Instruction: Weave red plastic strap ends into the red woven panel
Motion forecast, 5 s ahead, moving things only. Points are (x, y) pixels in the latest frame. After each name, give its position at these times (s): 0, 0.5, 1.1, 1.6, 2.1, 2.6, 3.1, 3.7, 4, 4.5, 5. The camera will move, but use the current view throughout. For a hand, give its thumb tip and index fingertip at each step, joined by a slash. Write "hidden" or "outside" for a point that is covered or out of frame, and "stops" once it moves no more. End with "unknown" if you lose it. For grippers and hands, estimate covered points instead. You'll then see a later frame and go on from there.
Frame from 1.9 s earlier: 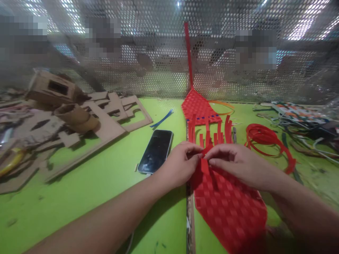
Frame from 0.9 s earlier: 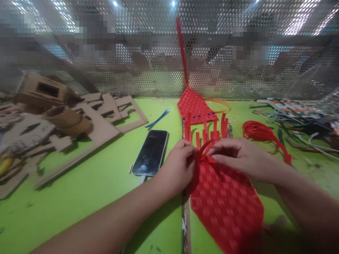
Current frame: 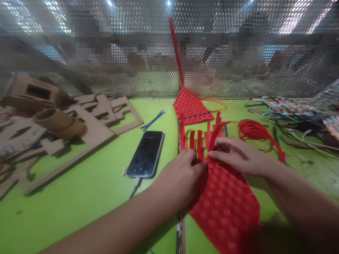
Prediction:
red woven panel with loose strap ends: (218, 188) (218, 188) (219, 187) (218, 186) (219, 187) (219, 187) (219, 187) (219, 189) (214, 178) stops
left hand: (192, 173)/(203, 169) (197, 171)/(201, 164) (203, 178)/(198, 171) (189, 162)/(182, 157) (189, 163)/(188, 165) (189, 168)/(193, 174) (215, 204)/(193, 179) (217, 206)/(193, 183) (206, 180)/(189, 159) (205, 178)/(188, 161) (220, 199)/(201, 164)
right hand: (207, 156)/(211, 157) (214, 161)/(213, 158) (221, 173)/(213, 164) (221, 174)/(213, 162) (220, 175)/(212, 162) (220, 173)/(217, 166) (218, 171)/(215, 166) (219, 173)/(215, 167) (213, 163)/(212, 157) (217, 169)/(210, 154) (215, 190)/(211, 160)

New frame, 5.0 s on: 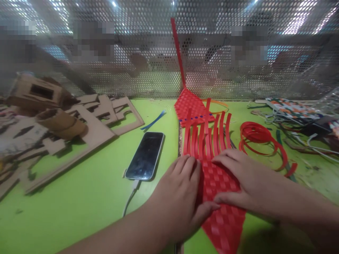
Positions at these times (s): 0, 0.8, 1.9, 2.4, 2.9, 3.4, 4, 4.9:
left hand: (221, 205)/(202, 167) (220, 201)/(198, 168) (214, 193)/(191, 161) (213, 192)/(192, 161) (214, 193)/(193, 155) (211, 186)/(193, 155) (162, 146)/(145, 147) (209, 183)/(197, 170)
right hand: (215, 195)/(212, 163) (219, 196)/(218, 167) (219, 197)/(220, 163) (217, 201)/(211, 155) stops

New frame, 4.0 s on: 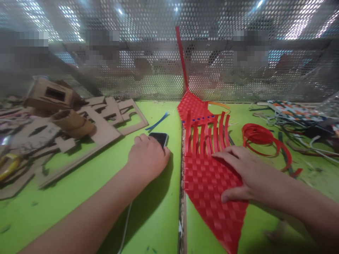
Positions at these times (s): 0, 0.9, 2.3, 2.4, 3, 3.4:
left hand: (165, 146)/(150, 147) (212, 181)/(200, 169) (213, 182)/(200, 162) stops

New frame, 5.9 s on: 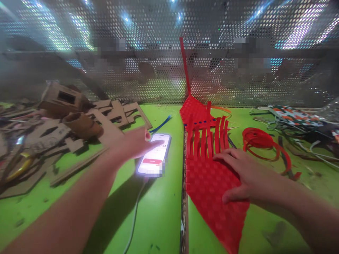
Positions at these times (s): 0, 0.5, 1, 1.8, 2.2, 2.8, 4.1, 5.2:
right hand: (223, 201)/(213, 158) (222, 201)/(213, 158) (223, 198)/(215, 160) (223, 199)/(213, 158) (223, 199)/(213, 158) (223, 200)/(213, 158) (239, 148)/(233, 148) (223, 167)/(218, 167)

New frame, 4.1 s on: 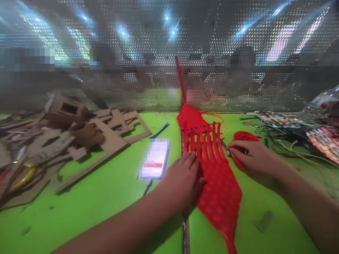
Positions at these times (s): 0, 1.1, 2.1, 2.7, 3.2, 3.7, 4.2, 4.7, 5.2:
left hand: (205, 179)/(199, 162) (201, 177)/(211, 171) (209, 187)/(208, 176) (201, 177)/(203, 164) (203, 178)/(202, 160) (208, 184)/(204, 162) (197, 176)/(203, 179) (206, 185)/(209, 175) (205, 185)/(208, 175)
right hand: (230, 150)/(226, 150) (216, 167)/(213, 167) (224, 152)/(228, 161) (223, 150)/(221, 153) (228, 145)/(229, 149) (237, 145)/(231, 143) (232, 146)/(228, 147) (230, 144)/(228, 148) (232, 147)/(232, 150)

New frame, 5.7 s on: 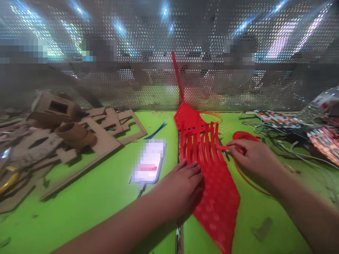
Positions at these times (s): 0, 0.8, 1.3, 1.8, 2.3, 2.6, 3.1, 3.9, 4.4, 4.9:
left hand: (202, 189)/(206, 179) (201, 188)/(205, 178) (213, 127)/(215, 126) (216, 131)/(213, 125) (216, 129)/(212, 125) (215, 123)/(216, 123) (222, 164)/(216, 146) (225, 184)/(213, 162) (212, 179)/(209, 168) (161, 156)/(148, 158)
right hand: (231, 149)/(227, 148) (224, 150)/(214, 145) (219, 155)/(215, 151) (218, 156)/(215, 151) (222, 155)/(215, 152) (222, 154)/(214, 151) (227, 150)/(219, 151) (231, 152)/(230, 157) (232, 155)/(230, 160) (231, 155)/(230, 160)

